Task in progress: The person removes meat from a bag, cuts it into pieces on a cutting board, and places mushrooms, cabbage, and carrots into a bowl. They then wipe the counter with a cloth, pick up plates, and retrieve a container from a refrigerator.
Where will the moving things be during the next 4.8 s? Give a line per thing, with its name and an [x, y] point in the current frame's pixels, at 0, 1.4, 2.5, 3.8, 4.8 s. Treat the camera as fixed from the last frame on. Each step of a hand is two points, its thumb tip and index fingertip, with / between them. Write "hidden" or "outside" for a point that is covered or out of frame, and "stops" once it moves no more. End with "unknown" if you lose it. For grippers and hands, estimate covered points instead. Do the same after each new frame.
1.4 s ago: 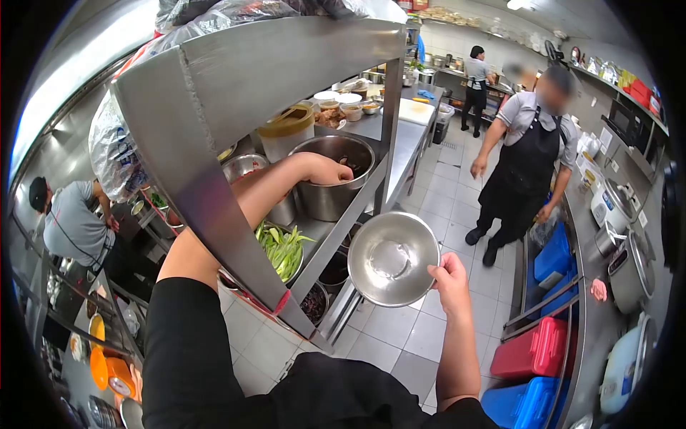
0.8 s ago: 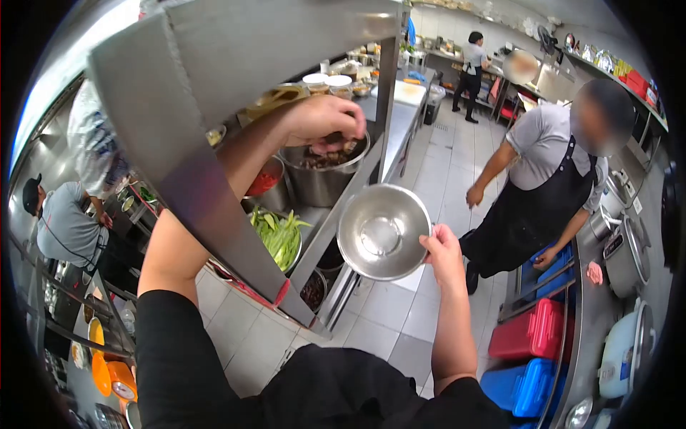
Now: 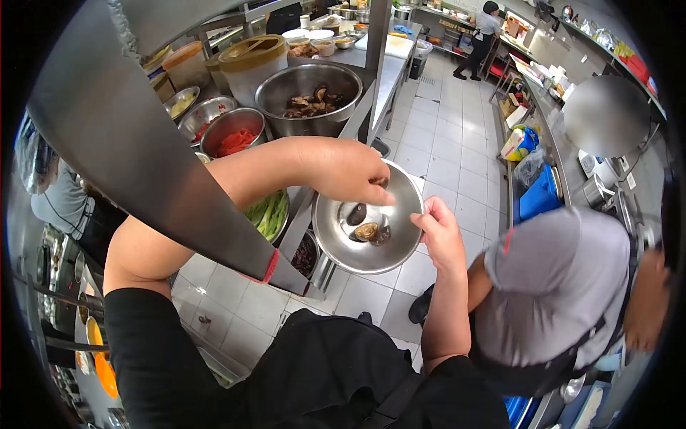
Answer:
small steel bowl: [368, 220] [333, 311] outside outside outside
handful of brown mushrooms: [368, 226] hidden outside outside outside
left hand: [385, 202]/[370, 191] [297, 376]/[300, 377] outside outside outside
right hand: [414, 213]/[425, 217] [346, 297]/[343, 296] outside outside outside

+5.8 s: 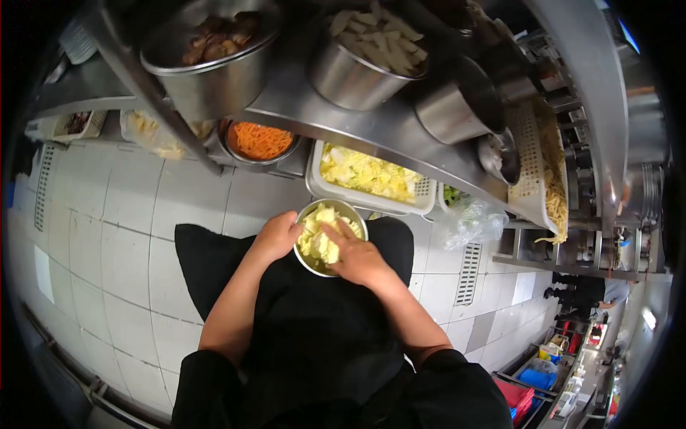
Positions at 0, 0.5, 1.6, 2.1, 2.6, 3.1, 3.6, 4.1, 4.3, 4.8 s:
small steel bowl: [330, 237] [332, 234] [369, 177] [358, 199] [354, 246] [386, 225] [401, 205] [338, 239] [313, 253] [294, 244]
handful of chopped cabbage: [322, 235] [330, 231] [370, 174] [361, 202] [352, 243] [385, 221] [395, 208] [336, 237] [313, 251] [293, 241]
handful of pale vegetable strips: hidden hidden [420, 66] [351, 149] [316, 217] [361, 210] [384, 188] hidden hidden hidden
white round food pieces: hidden hidden hidden hidden hidden [482, 77] [434, 167] [337, 236] [313, 255] [305, 241]
left hand: [301, 223]/[293, 225] [295, 220]/[288, 223] [295, 139]/[285, 152] [288, 171]/[271, 179] [287, 225]/[274, 232] [312, 198]/[295, 207] [336, 174]/[318, 182] [282, 224]/[273, 232] [265, 238]/[258, 243] [259, 240]/[255, 245]
right hand: [333, 266]/[327, 223] [371, 199]/[379, 181] [429, 75]/[416, 52] [484, 111]/[467, 83] [443, 88]/[443, 83] [492, 60]/[477, 58] [438, 162]/[419, 161] [411, 189]/[406, 184] [332, 196]/[331, 172] [256, 145]/[255, 123]

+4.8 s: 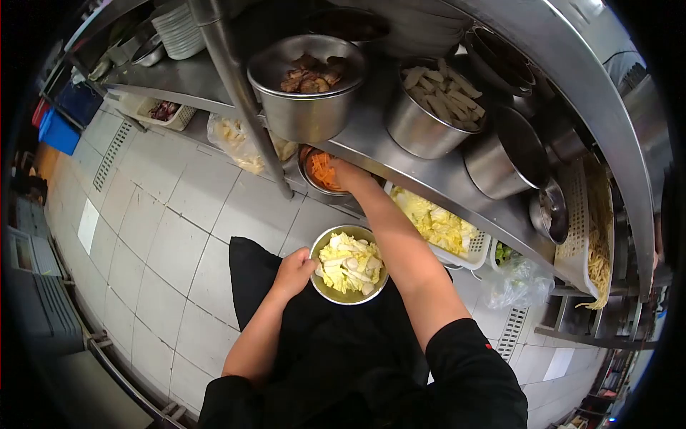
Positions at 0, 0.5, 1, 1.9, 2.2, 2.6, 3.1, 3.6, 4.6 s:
small steel bowl: [348, 265] [337, 245] [333, 289] outside outside hidden hidden hidden hidden
handful of chopped cabbage: [348, 263] [338, 243] [333, 278] [425, 47] outside outside stops
handful of shredded carrots: [326, 169] [351, 180] [322, 295] outside outside hidden hidden hidden hidden
left hand: [315, 260]/[310, 265] [305, 248]/[298, 255] [300, 288]/[297, 289] unknown
right hand: [330, 178]/[332, 159] [357, 177]/[355, 174] [334, 300]/[330, 291] unknown

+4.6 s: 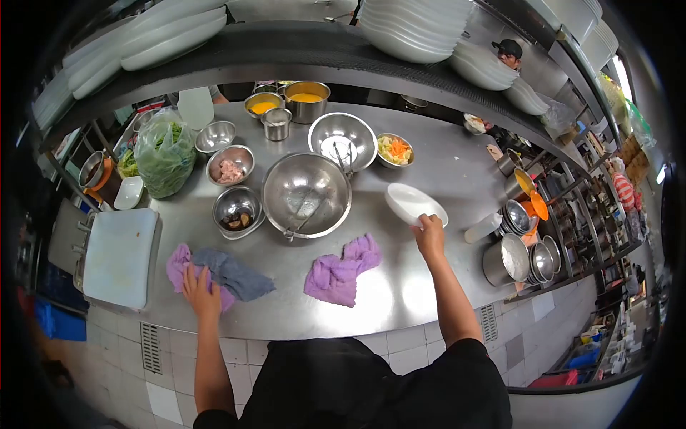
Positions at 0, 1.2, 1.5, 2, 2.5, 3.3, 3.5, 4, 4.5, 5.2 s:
white oval plate: [416, 205] [406, 174] [404, 168] [404, 168] [404, 168] [404, 168] [404, 168] hidden hidden hidden
white oval plate: hidden [155, 16] [144, 2] [390, 189] [461, 192] [466, 172] [466, 172] hidden hidden hidden
left hand: [212, 286]/[205, 270] [255, 381]/[256, 380] [260, 396]/[258, 391] [248, 380]/[247, 380] [255, 372]/[253, 375] [270, 384]/[265, 384] [278, 405]/[280, 408] outside outside unknown
right hand: [411, 228]/[419, 222] [168, 11]/outside outside [435, 236]/[455, 209] [452, 205]/[457, 202] [319, 259]/[314, 254] [260, 348]/[247, 344] [245, 344]/[245, 343] [188, 362]/[189, 359] [112, 384]/[114, 383]

